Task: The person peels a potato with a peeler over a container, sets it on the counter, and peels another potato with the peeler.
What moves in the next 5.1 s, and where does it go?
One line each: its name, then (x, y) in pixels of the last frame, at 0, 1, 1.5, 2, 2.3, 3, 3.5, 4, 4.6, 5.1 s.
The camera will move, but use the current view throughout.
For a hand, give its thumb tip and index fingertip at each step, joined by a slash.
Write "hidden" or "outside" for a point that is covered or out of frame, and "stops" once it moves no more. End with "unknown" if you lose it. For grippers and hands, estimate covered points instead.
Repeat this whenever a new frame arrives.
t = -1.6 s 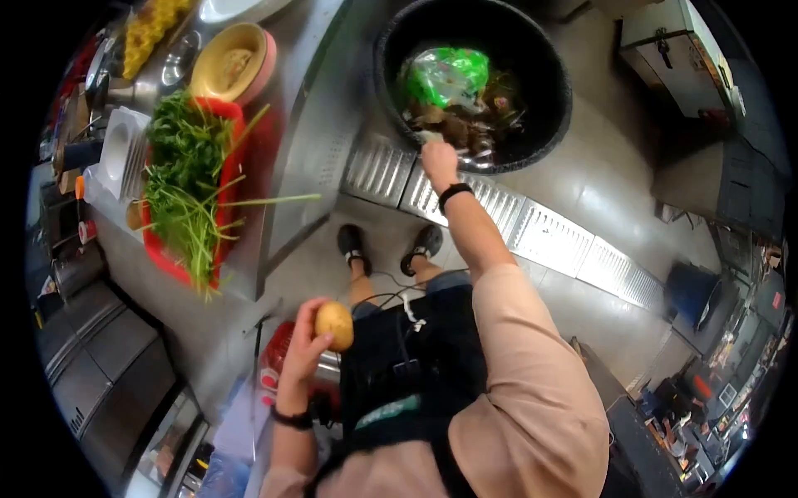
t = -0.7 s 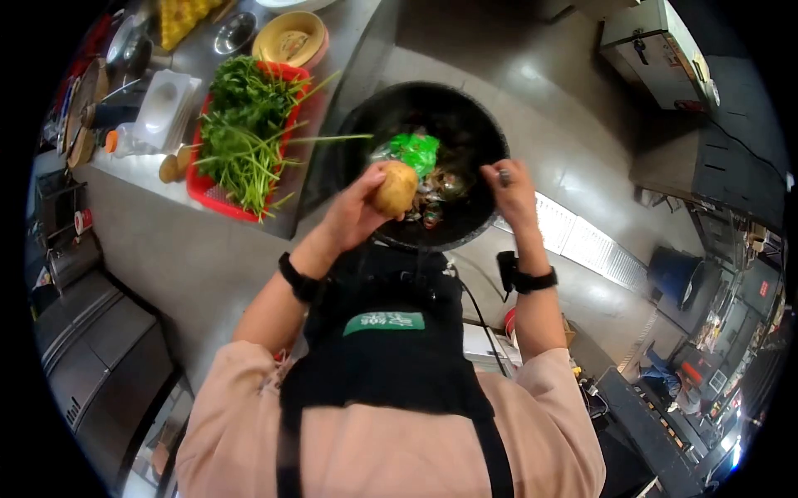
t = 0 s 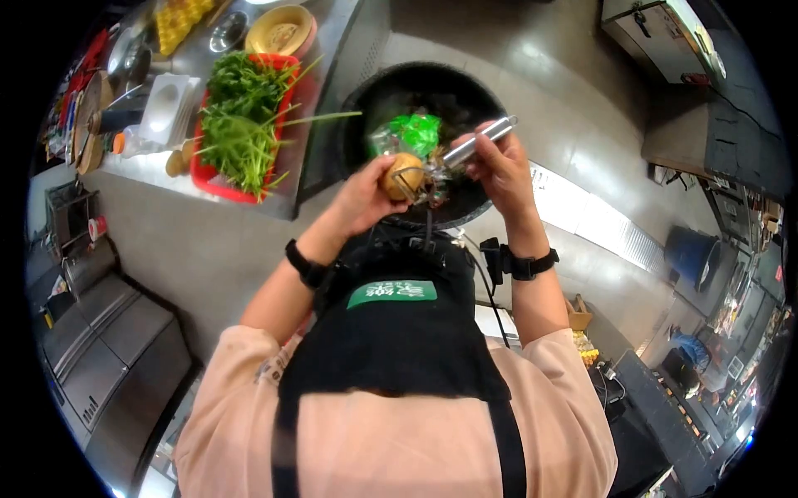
potato: (403, 177) (364, 204) (405, 183) (435, 177) (440, 173) (442, 167) (437, 168) stops
steel vegetable peeler: (459, 152) (501, 172) (472, 142) (508, 126) (520, 109) (503, 110) (502, 105) (514, 106) (489, 120) (496, 128)
left hand: (388, 158)/(410, 160) (351, 184)/(379, 185) (388, 169)/(408, 162) (424, 166)/(435, 155) (427, 161)/(440, 153) (425, 162)/(441, 141) (417, 156)/(439, 146) (409, 155)/(440, 143) (409, 154)/(439, 153) (411, 156)/(436, 151)
right hand: (483, 136)/(480, 130) (516, 164)/(513, 166) (497, 121)/(491, 119) (531, 106)/(524, 105) (538, 94)/(533, 98) (517, 95)/(511, 99) (517, 87)/(513, 93) (535, 91)/(528, 98) (508, 98)/(501, 102) (515, 108)/(508, 107)

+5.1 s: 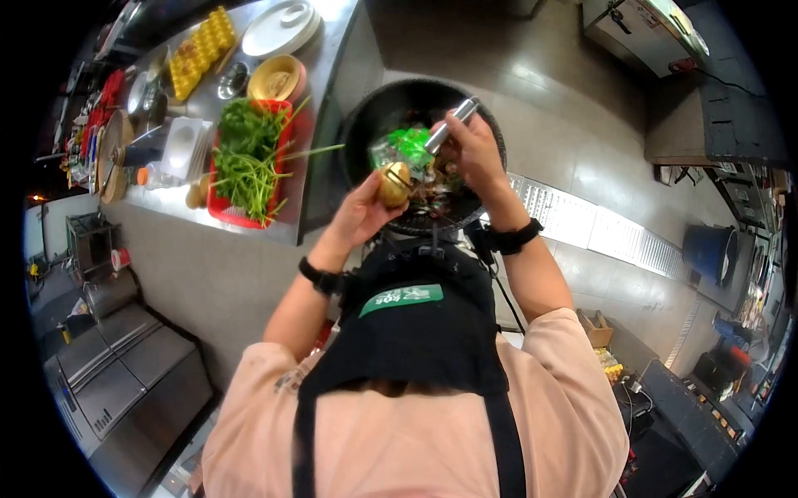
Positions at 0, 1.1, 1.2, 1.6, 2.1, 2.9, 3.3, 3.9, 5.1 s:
potato: (395, 184) (398, 183) (400, 183) (395, 175) (392, 166) (398, 171) (396, 173) (406, 179) (407, 188)
steel vegetable peeler: (440, 137) (449, 128) (452, 125) (453, 127) (448, 126) (448, 127) (468, 121) (454, 135) (476, 133)
left hand: (372, 172)/(397, 167) (382, 169)/(401, 159) (385, 171)/(405, 158) (379, 161)/(404, 154) (369, 150)/(403, 156) (375, 155)/(403, 161) (377, 160)/(406, 164) (387, 168)/(406, 163) (385, 178)/(412, 167)
right hand: (453, 116)/(449, 116) (467, 108)/(460, 112) (463, 107)/(459, 111) (471, 106)/(466, 109) (468, 106)/(461, 103) (465, 106)/(460, 110) (484, 105)/(479, 107) (469, 114)/(465, 117) (494, 117)/(487, 120)

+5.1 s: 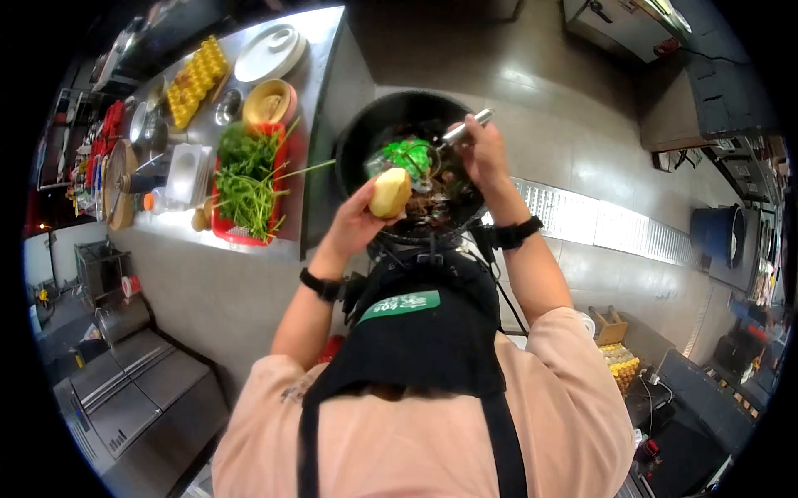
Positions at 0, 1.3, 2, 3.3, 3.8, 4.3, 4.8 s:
steel vegetable peeler: (454, 134) (433, 148) (441, 138) (458, 131) (455, 136) (452, 130) (446, 139)
right hand: (469, 117)/(463, 121) (447, 124)/(442, 124) (454, 117)/(452, 121) (473, 114)/(468, 118) (479, 114)/(471, 117) (468, 112)/(464, 114) (461, 119)/(457, 122)

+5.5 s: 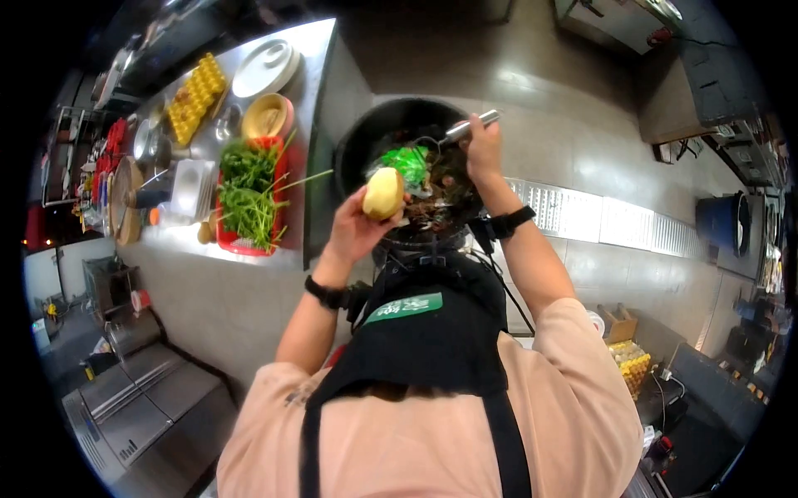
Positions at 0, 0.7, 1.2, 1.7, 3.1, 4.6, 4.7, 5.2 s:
steel vegetable peeler: (458, 131) (425, 153) (448, 140) (451, 142) (448, 144) (425, 144) (427, 143) (441, 132)
right hand: (473, 113)/(469, 122) (434, 133)/(434, 131) (464, 121)/(460, 123) (466, 123)/(460, 128) (463, 125)/(455, 130) (437, 123)/(433, 130) (437, 121)/(433, 129) (453, 115)/(448, 119)

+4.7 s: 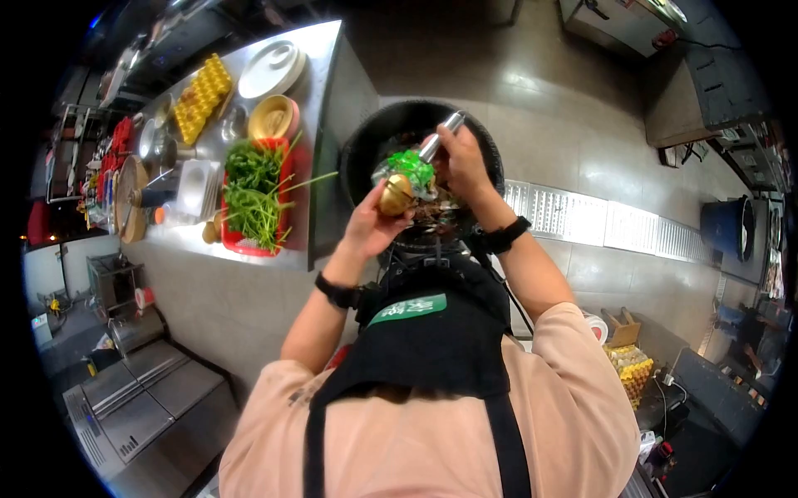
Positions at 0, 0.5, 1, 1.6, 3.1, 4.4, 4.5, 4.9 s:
steel vegetable peeler: (431, 147) (445, 136) (458, 137) (448, 138) (432, 147) (456, 138) (469, 138) (457, 137)
right hand: (442, 125)/(438, 132) (458, 119)/(453, 123) (474, 119)/(467, 126) (465, 117)/(455, 125) (445, 127)/(441, 125) (471, 120)/(466, 126) (483, 123)/(475, 129) (472, 118)/(467, 124)

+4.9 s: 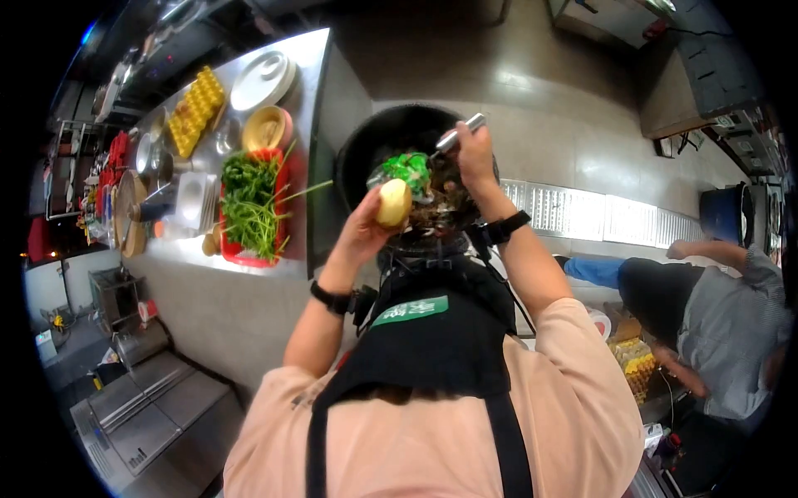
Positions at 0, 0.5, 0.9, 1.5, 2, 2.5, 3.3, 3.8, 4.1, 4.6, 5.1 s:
potato: (394, 203) (401, 199) (376, 193) (423, 151) (443, 142) (444, 158) (443, 157) (445, 162) (450, 168) (454, 171) (457, 169)
steel vegetable peeler: (448, 142) (440, 139) (416, 134) (449, 91) (461, 86) (448, 82) (448, 87) (446, 94) (445, 109) stops
left hand: (374, 193)/(395, 183) (379, 191)/(406, 185) (353, 185)/(380, 175) (404, 147)/(420, 137) (421, 141)/(437, 130) (422, 157)/(440, 140) (447, 160)/(431, 146) (445, 168)/(433, 152) (447, 172)/(437, 156) (457, 177)/(438, 158) (463, 178)/(444, 154)
right hand: (461, 121)/(456, 128) (448, 119)/(444, 126) (423, 111)/(419, 119) (453, 69)/(450, 75) (462, 63)/(455, 65) (449, 62)/(447, 67) (447, 67)/(445, 73) (442, 77)/(444, 84) (440, 87)/(438, 93) (438, 90)/(438, 97) (442, 90)/(443, 98)

